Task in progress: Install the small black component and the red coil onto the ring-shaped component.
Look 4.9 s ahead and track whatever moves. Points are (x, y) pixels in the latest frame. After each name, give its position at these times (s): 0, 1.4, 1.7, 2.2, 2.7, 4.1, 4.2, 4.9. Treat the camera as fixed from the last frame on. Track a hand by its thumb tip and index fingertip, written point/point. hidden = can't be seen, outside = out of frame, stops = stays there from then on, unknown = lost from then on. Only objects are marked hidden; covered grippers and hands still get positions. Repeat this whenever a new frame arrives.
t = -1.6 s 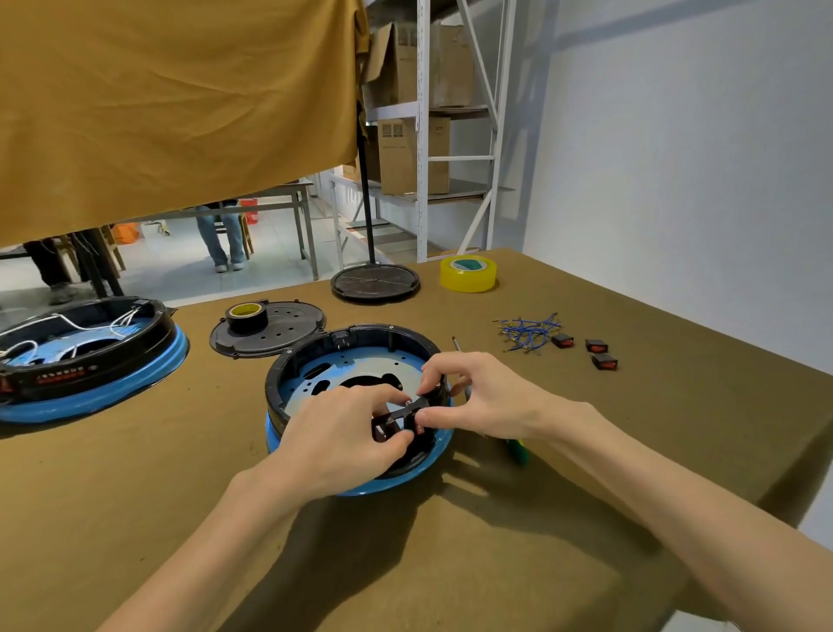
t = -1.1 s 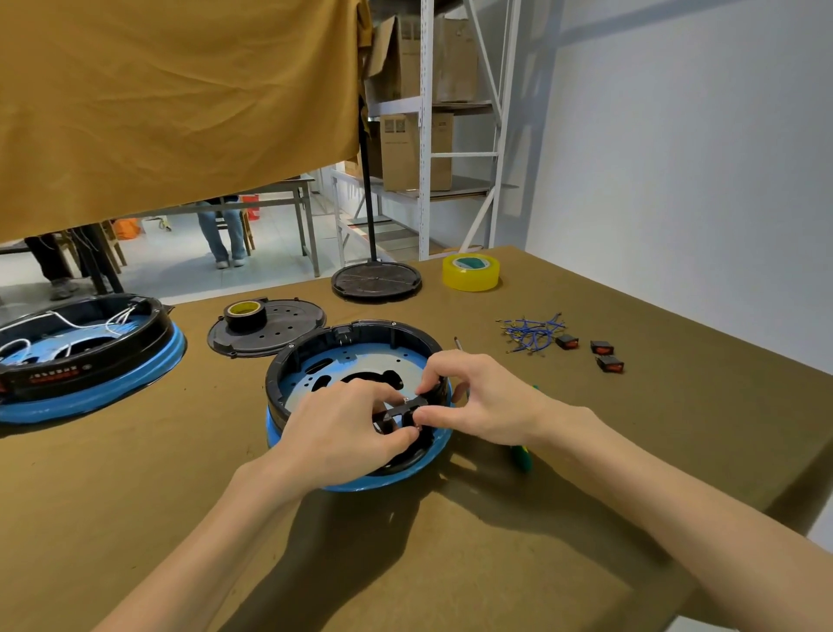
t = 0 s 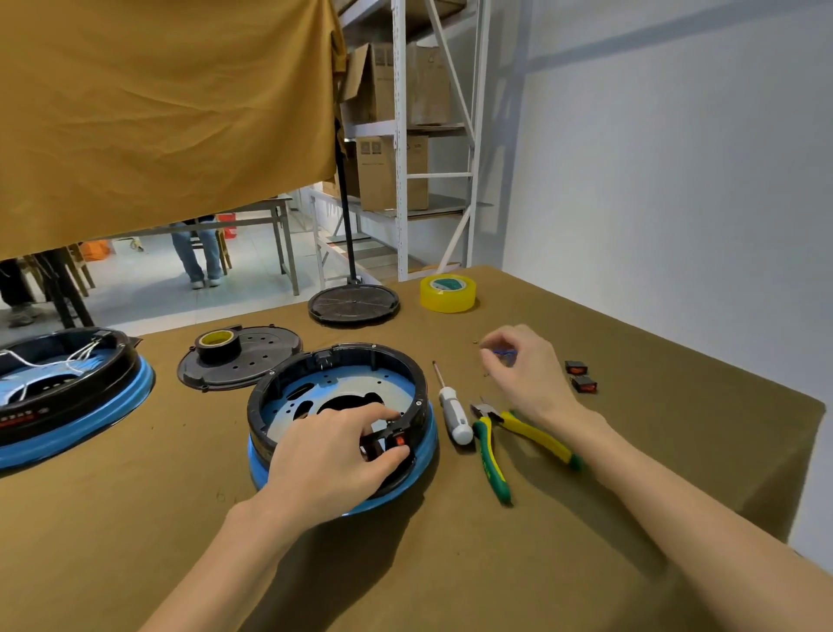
black and blue ring-shaped housing: (342, 425) (351, 427) (351, 427) (351, 427) (351, 427) (343, 454) stops
small black and red switch: (584, 384) (424, 401) (403, 399) (409, 404) (409, 407) (439, 446) (442, 445) (434, 439)
left hand: (413, 438)/(404, 400) (399, 401)/(410, 380) (394, 380)/(408, 378) (389, 376)/(414, 390) (394, 385)/(417, 390) (426, 441)/(424, 425) (429, 438)/(429, 415) (426, 448)/(439, 411)
right hand: (482, 349)/(477, 344) (429, 390)/(418, 378) (410, 397)/(398, 370) (425, 410)/(408, 388) (420, 413)/(407, 396) (436, 455)/(444, 427) (440, 455)/(451, 437) (439, 444)/(431, 413)

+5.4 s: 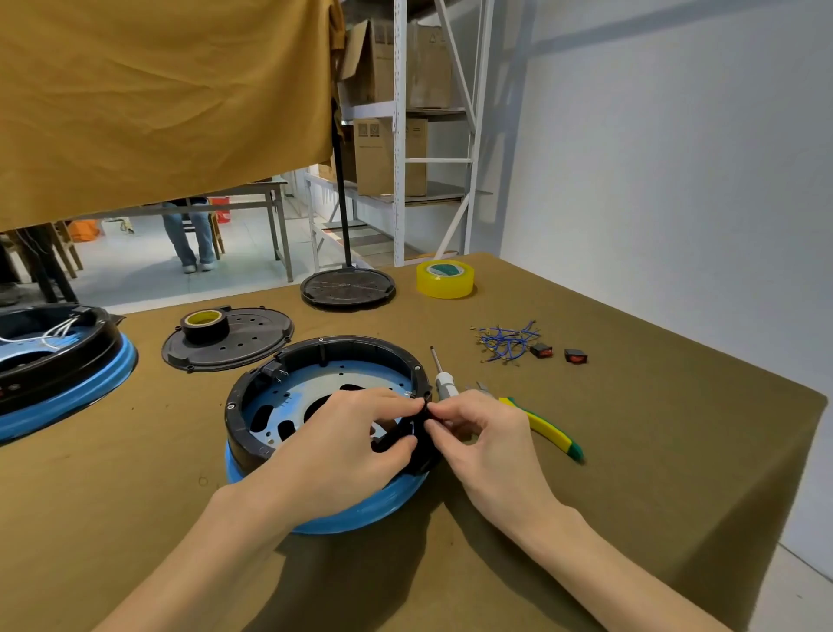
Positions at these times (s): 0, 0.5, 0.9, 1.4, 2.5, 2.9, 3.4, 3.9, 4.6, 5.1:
left hand: (414, 429)/(434, 389) (420, 408)/(426, 397) (419, 413)/(421, 409) (419, 412)/(412, 383) (411, 425)/(414, 369) (408, 420)/(414, 366) (409, 421)/(412, 367) (408, 421)/(414, 371) (415, 405)/(412, 365) (420, 399)/(417, 361)
right hand: (434, 421)/(425, 403) (435, 423)/(427, 398) (429, 421)/(420, 401) (424, 422)/(423, 409) (422, 411)/(415, 405) (427, 419)/(414, 383) (421, 413)/(416, 400) (419, 414)/(413, 410) (432, 363)/(431, 365) (531, 346)/(544, 347)

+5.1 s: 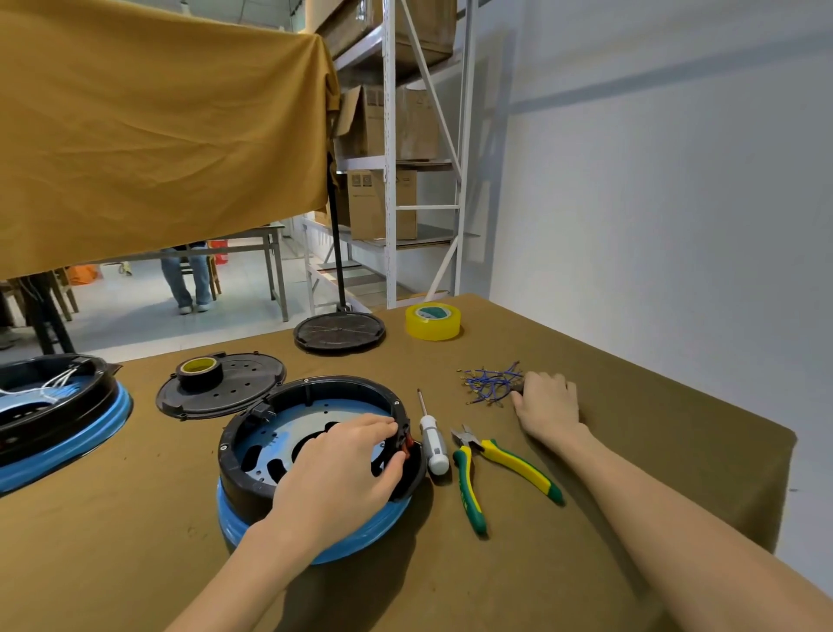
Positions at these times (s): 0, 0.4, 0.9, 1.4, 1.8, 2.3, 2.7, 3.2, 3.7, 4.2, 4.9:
small black and red switch: (513, 384) (507, 378) (400, 433) (401, 435) (408, 458) (398, 456) stops
left hand: (404, 444)/(401, 407) (404, 448)/(401, 407) (381, 442)/(391, 406) (390, 450)/(402, 428) (388, 454)/(397, 427) (386, 459)/(399, 433) (387, 458)/(398, 434) (384, 455)/(394, 431) (388, 452)/(393, 430) (396, 450)/(392, 433) (384, 464)/(393, 435)
right hand: (514, 388)/(527, 388) (501, 387)/(507, 370) (395, 449)/(397, 410) (401, 446)/(404, 430) (402, 470)/(415, 462) (394, 468)/(395, 458) (397, 466)/(399, 451) (398, 460)/(392, 453) (396, 467)/(389, 449) (398, 469)/(392, 454) (393, 470)/(389, 461)

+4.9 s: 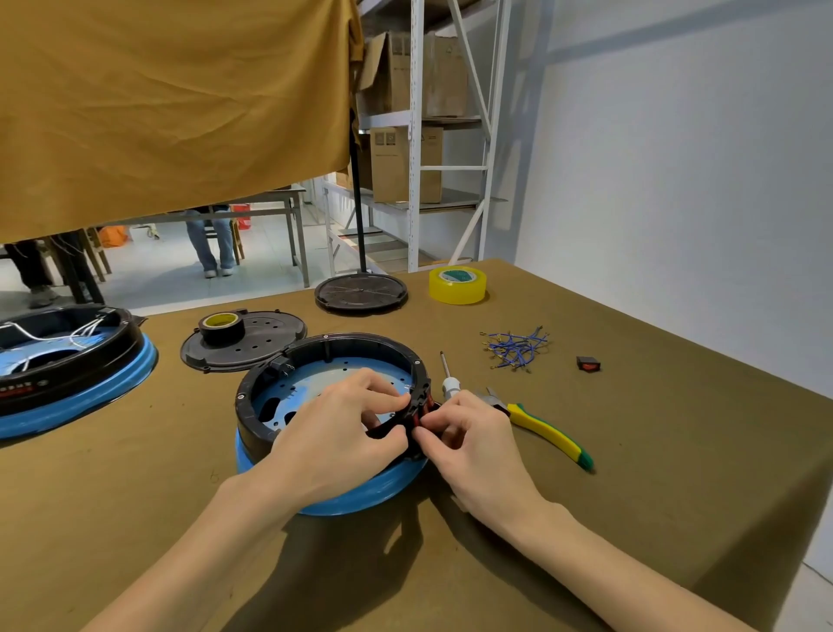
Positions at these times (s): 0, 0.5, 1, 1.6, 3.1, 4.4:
small black and red switch: (588, 364) (588, 364) (588, 364) hidden (406, 412) (404, 436)
left hand: (406, 421)/(416, 393) (412, 411)/(410, 392) (410, 422)/(391, 406) (426, 400)/(412, 381) (389, 442)/(407, 389) (392, 442)/(406, 392)
right hand: (416, 428)/(411, 419) (431, 396)/(427, 373) (409, 408)/(399, 392) (557, 344)/(563, 337) (410, 425)/(408, 394) (405, 446)/(400, 411)

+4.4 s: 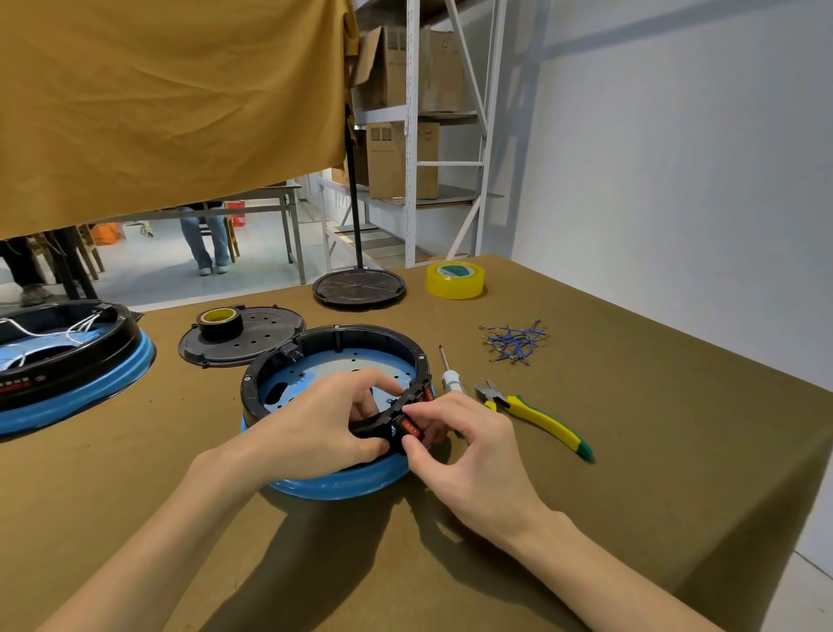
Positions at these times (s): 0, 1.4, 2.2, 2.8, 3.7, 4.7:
small black and red switch: (406, 426) (412, 424) (411, 427) (397, 433) (391, 438) (382, 433)
left hand: (393, 433)/(407, 384) (393, 435)/(400, 389) (405, 418)/(396, 385) (386, 445)/(385, 379) (395, 417)/(393, 383) (386, 421)/(382, 388)
right hand: (407, 437)/(402, 403) (408, 434)/(408, 405) (407, 437)/(403, 411) (396, 444)/(396, 415) (400, 440)/(402, 390) (390, 421)/(375, 401)

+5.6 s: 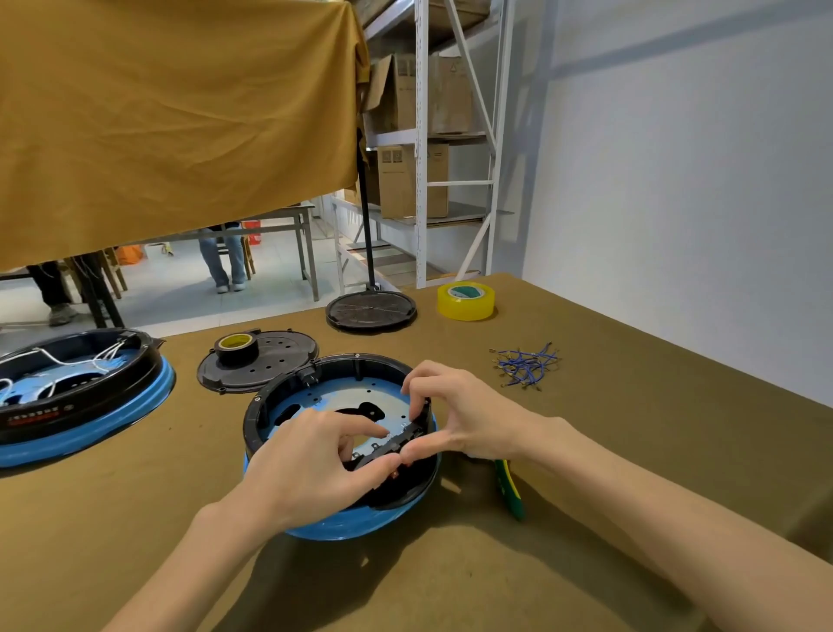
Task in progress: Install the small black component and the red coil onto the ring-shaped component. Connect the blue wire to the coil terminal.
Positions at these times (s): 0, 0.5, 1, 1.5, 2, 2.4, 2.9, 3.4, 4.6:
black and blue ring-shaped housing: (342, 443) (372, 453) (369, 456) (371, 454) (371, 455) (369, 457) stops
bunch of short blue wires: (526, 365) (526, 365) (526, 365) (526, 365) (526, 365) (526, 365) (526, 365) (530, 356) (488, 338)
left hand: (399, 454)/(396, 427) (404, 421)/(402, 397) (290, 417)/(300, 391) (318, 384)/(308, 386) (290, 395)/(304, 367) (292, 350)/(292, 374) (292, 361)/(297, 377) (315, 380)/(317, 374) (315, 381)/(317, 373)
right hand: (399, 451)/(413, 421) (429, 414)/(429, 398) (432, 406)/(426, 374) (429, 406)/(427, 374) (428, 404)/(424, 377) (428, 408)/(423, 376) (423, 409)/(423, 378) (516, 380)/(516, 388) (514, 297)/(516, 293)

